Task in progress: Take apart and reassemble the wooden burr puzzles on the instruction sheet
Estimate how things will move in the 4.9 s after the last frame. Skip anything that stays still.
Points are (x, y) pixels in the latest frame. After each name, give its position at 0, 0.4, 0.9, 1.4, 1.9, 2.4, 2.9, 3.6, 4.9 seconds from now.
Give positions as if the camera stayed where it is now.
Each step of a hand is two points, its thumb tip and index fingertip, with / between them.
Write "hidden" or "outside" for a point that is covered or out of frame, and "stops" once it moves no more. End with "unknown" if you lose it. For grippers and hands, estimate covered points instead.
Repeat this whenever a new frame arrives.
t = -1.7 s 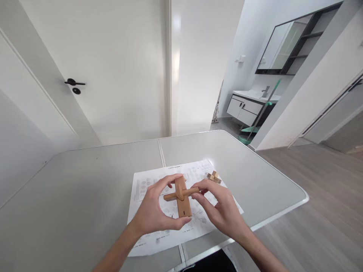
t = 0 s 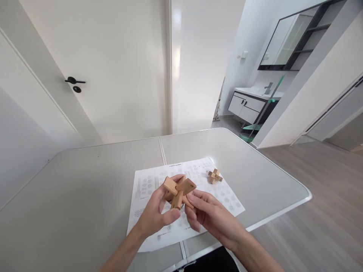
wooden slat with closed oval slot: (180, 197) (177, 202) (180, 205) (179, 206) (184, 207) (183, 208) (183, 203) (180, 221) (170, 204)
wooden slat with side notch: (173, 187) (179, 203) (180, 208) (179, 210) (181, 207) (180, 209) (183, 199) (182, 221) (170, 201)
darker wooden slat with side notch: (183, 193) (179, 198) (181, 202) (181, 202) (179, 201) (182, 201) (183, 209) (182, 218) (186, 212)
left hand: (180, 215)/(183, 178) (183, 224)/(180, 182) (189, 228)/(187, 189) (186, 227)/(189, 195) (183, 202)/(188, 202) (182, 202)/(186, 204) (185, 227)/(184, 192) (185, 250)/(188, 196) (172, 215)/(173, 183)
right hand: (188, 193)/(191, 210) (184, 198)/(191, 210) (187, 202)/(193, 213) (187, 202)/(193, 214) (187, 201)/(192, 212) (185, 202)/(192, 213) (191, 206)/(192, 214) (196, 228)/(189, 228) (185, 222)/(182, 198)

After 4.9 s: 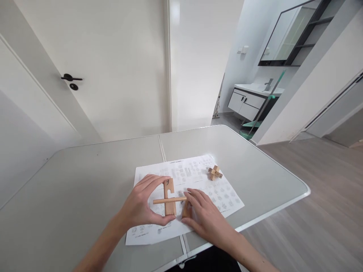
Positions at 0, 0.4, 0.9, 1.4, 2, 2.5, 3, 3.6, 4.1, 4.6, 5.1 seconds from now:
wooden slat with closed oval slot: (170, 200) (178, 205) (179, 204) (192, 205) (202, 202) (222, 190) (202, 214) (197, 210) hidden hidden hidden
wooden slat with side notch: (170, 197) (177, 202) (177, 197) (181, 200) (186, 203) (172, 193) (178, 202) (181, 198) hidden hidden hidden
left hand: (173, 211)/(173, 179) (178, 221)/(180, 185) (181, 220)/(184, 185) (183, 205)/(186, 211) (187, 206)/(186, 213) (171, 194)/(169, 206) (177, 201)/(167, 214) (185, 203)/(182, 200) (196, 207)/(200, 190) (157, 183)/(158, 171) (153, 183)/(155, 173)
right hand: (185, 218)/(182, 195) (188, 209)/(186, 214) (188, 204)/(187, 213) (195, 200)/(186, 206) (203, 199)/(196, 204) (224, 193)/(222, 204) (199, 215)/(214, 216) (195, 208)/(200, 201) (199, 196)/(199, 193) (200, 196)/(199, 195) (216, 172)/(219, 175)

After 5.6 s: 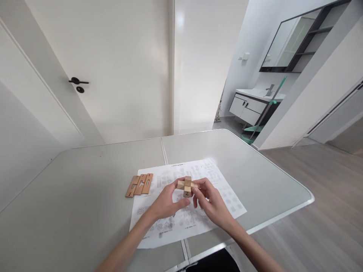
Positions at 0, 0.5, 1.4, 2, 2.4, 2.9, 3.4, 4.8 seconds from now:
small pale notched wooden block: (188, 186) (186, 196) (186, 194) (184, 196) (183, 191) (185, 184) (178, 201) (166, 187)
small pale notched wooden block: (187, 187) (185, 195) (184, 194) (182, 196) (180, 194) (177, 190) (175, 180) (160, 188)
small pale C-shaped wooden block: (187, 188) (184, 197) (182, 195) (180, 198) (175, 193) (171, 188) (172, 187) (155, 190)
left hand: (191, 198)/(191, 180) (189, 212)/(192, 194) (190, 208)/(189, 190) (187, 212)/(189, 193) (188, 208)/(187, 192) (182, 197)/(178, 179) (174, 185)/(173, 190) (166, 196)/(169, 178)
right hand: (194, 188)/(192, 187) (192, 200)/(187, 214) (191, 198)/(188, 198) (189, 200)/(189, 201) (187, 192)/(185, 192) (192, 188)/(189, 189) (183, 202)/(181, 205) (187, 201)/(181, 196)

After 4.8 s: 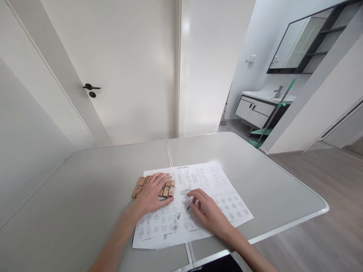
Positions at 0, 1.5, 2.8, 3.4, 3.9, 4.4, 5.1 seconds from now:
wooden slat with closed oval slot: hidden (153, 185) (151, 188) (140, 218) (133, 235) (162, 229) (191, 227)
wooden slat with side notch: (138, 187) (143, 181) (139, 186) (128, 209) (126, 220) (155, 213) (182, 209)
darker wooden slat with side notch: (146, 181) (150, 183) (146, 185) (137, 213) (132, 229) (162, 222) (191, 218)
left hand: (172, 197)/(175, 180) (148, 197)/(151, 187) (147, 199)/(150, 190) (135, 229)/(137, 224) (128, 243)/(128, 242) (157, 236)/(161, 226) (190, 234)/(190, 218)
right hand: (193, 204)/(186, 198) (227, 207)/(222, 207) (225, 208)/(220, 209) stops

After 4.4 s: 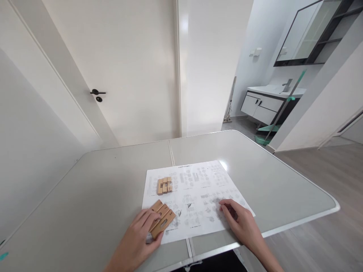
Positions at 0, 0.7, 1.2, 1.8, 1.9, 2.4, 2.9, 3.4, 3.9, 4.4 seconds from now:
wooden slat with closed oval slot: (163, 224) (190, 223) (192, 223) (195, 224) (196, 223) (193, 224) (193, 234) (194, 233) (195, 233) (190, 241)
wooden slat with side notch: (155, 209) (180, 205) (177, 210) (176, 211) (175, 209) (173, 228) (174, 235) (175, 237) (179, 237) (189, 240)
darker wooden slat with side notch: (159, 216) (185, 213) (180, 215) stops
left hand: (158, 230)/(162, 221) (189, 229)/(189, 214) (175, 217)/(171, 219) (176, 216)/(170, 226) (174, 213)/(169, 224) (167, 223)/(163, 241) (167, 229)/(159, 246) (168, 232)/(160, 251) (172, 232)/(164, 251) (180, 234)/(172, 258)
right hand: (223, 207)/(220, 207) (224, 207)/(220, 207) (202, 225)/(199, 209) (193, 234)/(194, 208) (193, 232)/(196, 206) (188, 253)/(197, 209) outside/(194, 219) outside/(196, 220) outside/(197, 221) outside/(195, 227)

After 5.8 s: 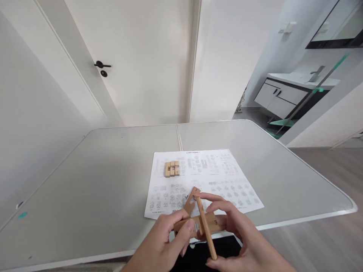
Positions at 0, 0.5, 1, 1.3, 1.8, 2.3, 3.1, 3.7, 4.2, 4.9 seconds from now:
wooden slat with closed oval slot: (206, 227) (204, 228) (203, 225) (188, 203) (173, 194) (171, 192) (180, 194) (182, 199) (184, 202) (187, 203)
wooden slat with side notch: (199, 226) (197, 227) (198, 224) (186, 204) (172, 200) (171, 199) (179, 199) (179, 208) (182, 208) (185, 211)
darker wooden slat with side notch: (191, 201) (191, 201) (191, 201) (191, 201) (190, 200) (203, 190) (202, 199) (194, 202) (195, 207) (192, 208)
left hand: (196, 221)/(187, 242) (200, 220)/(198, 238) (199, 220)/(198, 238) (185, 207)/(192, 218) (173, 200)/(181, 205) (169, 198)/(177, 198) (177, 199)/(185, 203) (180, 203)/(178, 220) (179, 207)/(177, 225) (181, 211)/(187, 223)
right hand: (207, 266)/(205, 215) outside/(205, 223) (207, 267)/(201, 207) (205, 216)/(205, 186) (186, 214)/(190, 187) (201, 200)/(205, 179) (203, 206)/(196, 200) (199, 208)/(190, 199) (198, 208)/(198, 207) (199, 214)/(200, 217)

